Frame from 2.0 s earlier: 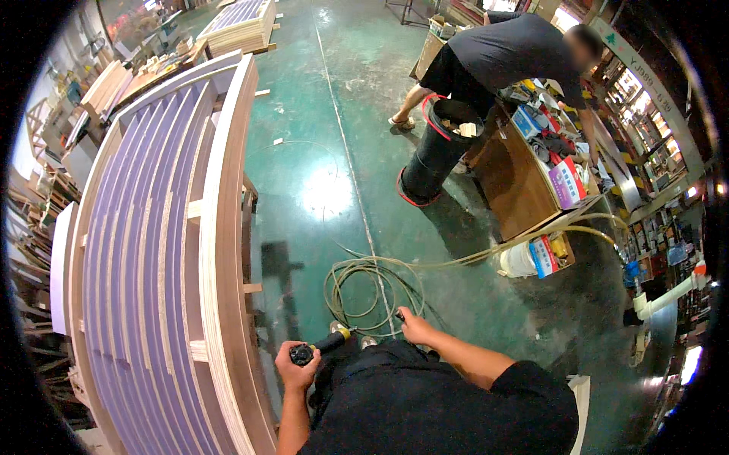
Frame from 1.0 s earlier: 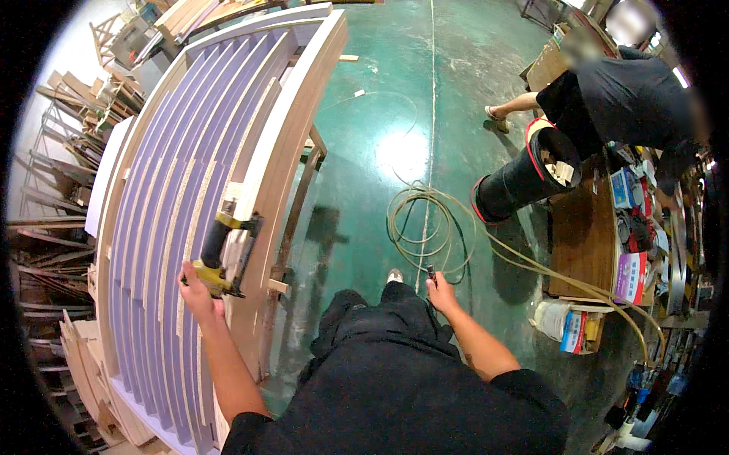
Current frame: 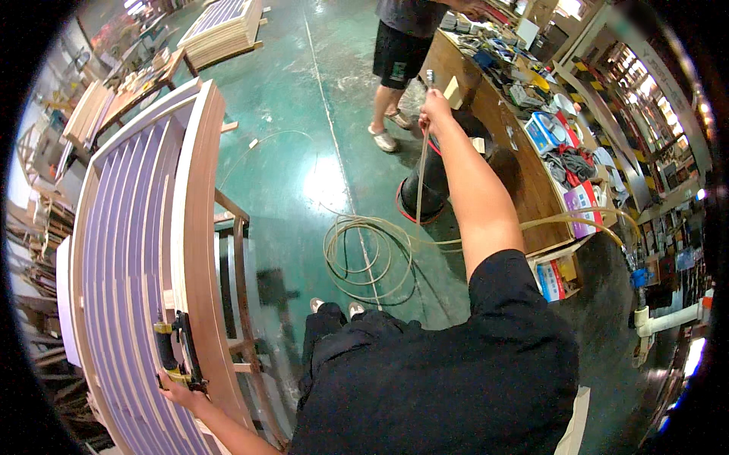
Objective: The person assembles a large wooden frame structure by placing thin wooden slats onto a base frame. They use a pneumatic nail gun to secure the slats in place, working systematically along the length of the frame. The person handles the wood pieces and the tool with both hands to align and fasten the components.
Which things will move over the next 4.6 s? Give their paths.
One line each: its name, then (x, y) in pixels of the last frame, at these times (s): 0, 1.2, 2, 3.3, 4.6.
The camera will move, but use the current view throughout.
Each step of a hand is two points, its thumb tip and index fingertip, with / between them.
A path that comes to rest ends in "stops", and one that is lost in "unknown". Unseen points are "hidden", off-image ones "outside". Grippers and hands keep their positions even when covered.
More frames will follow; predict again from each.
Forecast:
coiled yellowish air hose: (376, 255) (370, 262) (355, 263) (327, 257) (327, 257)
right hand: (427, 92)/(422, 95) (398, 115)/(395, 110) (382, 137)/(382, 126) (380, 303)/(382, 300) (386, 303)/(390, 300)

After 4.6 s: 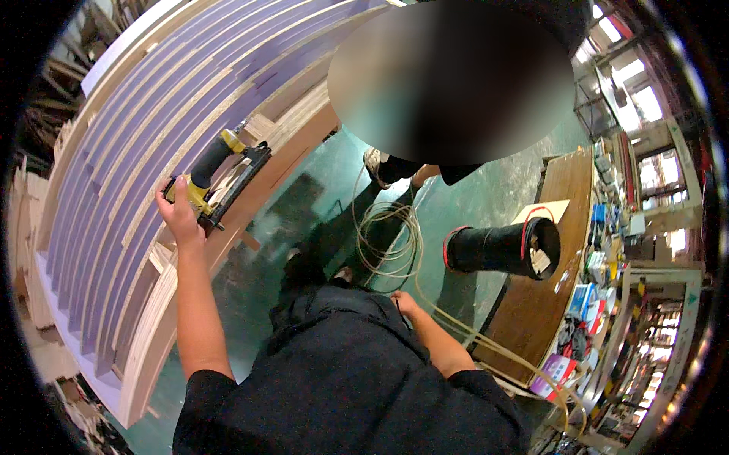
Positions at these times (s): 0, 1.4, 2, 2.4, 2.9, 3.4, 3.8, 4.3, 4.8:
yellow and black pneumatic nail gun: (216, 176) (170, 265) (159, 251) (159, 255) (161, 254) (161, 251) (144, 312) (135, 343) (133, 353)
left hand: (178, 179)/(172, 179) (135, 289)/(132, 283) (127, 271)/(124, 267) (127, 273)/(124, 270) (127, 273)/(125, 271) (131, 271)/(130, 270) (117, 333)/(115, 327) (113, 363)/(115, 355) (121, 373)/(118, 361)
right hand: (387, 299)/(389, 299) (226, 191)/(218, 182) (216, 188)/(220, 181) (217, 187)/(222, 184) (217, 185)/(222, 183) (220, 183)/(222, 180) (211, 188)/(211, 184) (163, 248)/(165, 239) (167, 249)/(170, 244)

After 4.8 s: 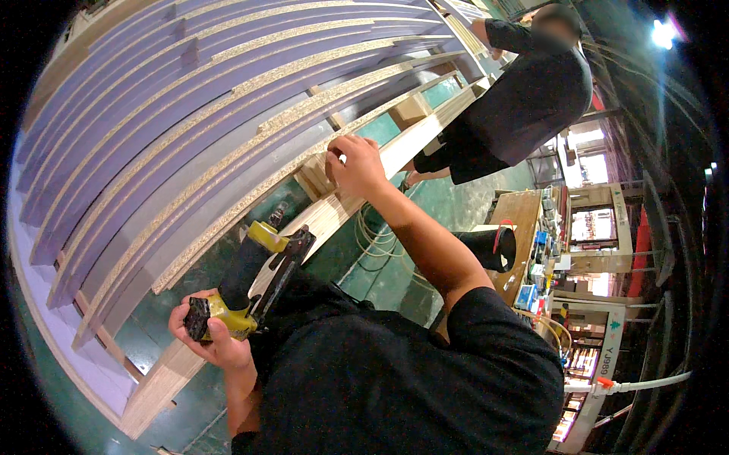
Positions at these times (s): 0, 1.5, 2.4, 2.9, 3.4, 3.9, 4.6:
yellow and black pneumatic nail gun: (251, 280) (237, 271) (244, 271) (232, 313) (241, 256) (238, 260) (242, 266)
left hand: (209, 321)/(184, 302) (188, 294)/(169, 283) (202, 302)/(180, 288) (199, 300)/(182, 284) (190, 287)/(171, 277) (193, 286)/(176, 277) (197, 295)/(178, 284)
right hand: (330, 155)/(332, 152) (326, 154)/(329, 156) (329, 155)/(332, 151) (202, 289)/(176, 270) unknown

